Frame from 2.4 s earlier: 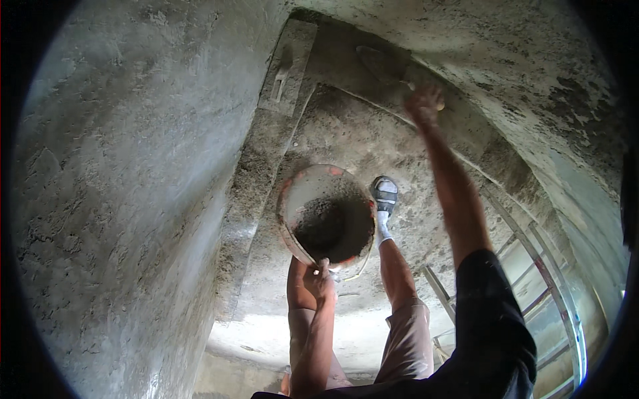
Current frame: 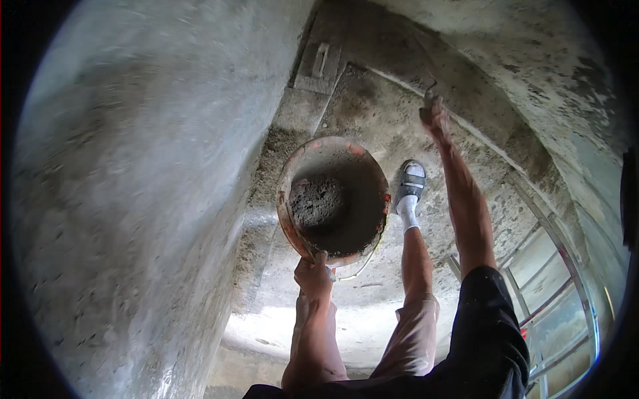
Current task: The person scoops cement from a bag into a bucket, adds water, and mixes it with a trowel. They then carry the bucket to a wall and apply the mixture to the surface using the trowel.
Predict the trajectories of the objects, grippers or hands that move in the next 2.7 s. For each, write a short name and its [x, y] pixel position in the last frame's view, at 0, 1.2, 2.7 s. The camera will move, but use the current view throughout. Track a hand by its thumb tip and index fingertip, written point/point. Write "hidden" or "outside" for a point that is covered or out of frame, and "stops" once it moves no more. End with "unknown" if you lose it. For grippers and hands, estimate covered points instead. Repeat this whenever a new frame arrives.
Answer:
cement-coated orange bucket: [333, 202] [257, 383] [277, 386]
pointed metal trowel: [426, 68] [431, 344] [262, 309]
left hand: [326, 250]/[326, 252] [258, 394]/[257, 387] [288, 394]/[288, 391]
right hand: [434, 109]/[439, 94] [418, 352]/[420, 354] [278, 313]/[273, 301]

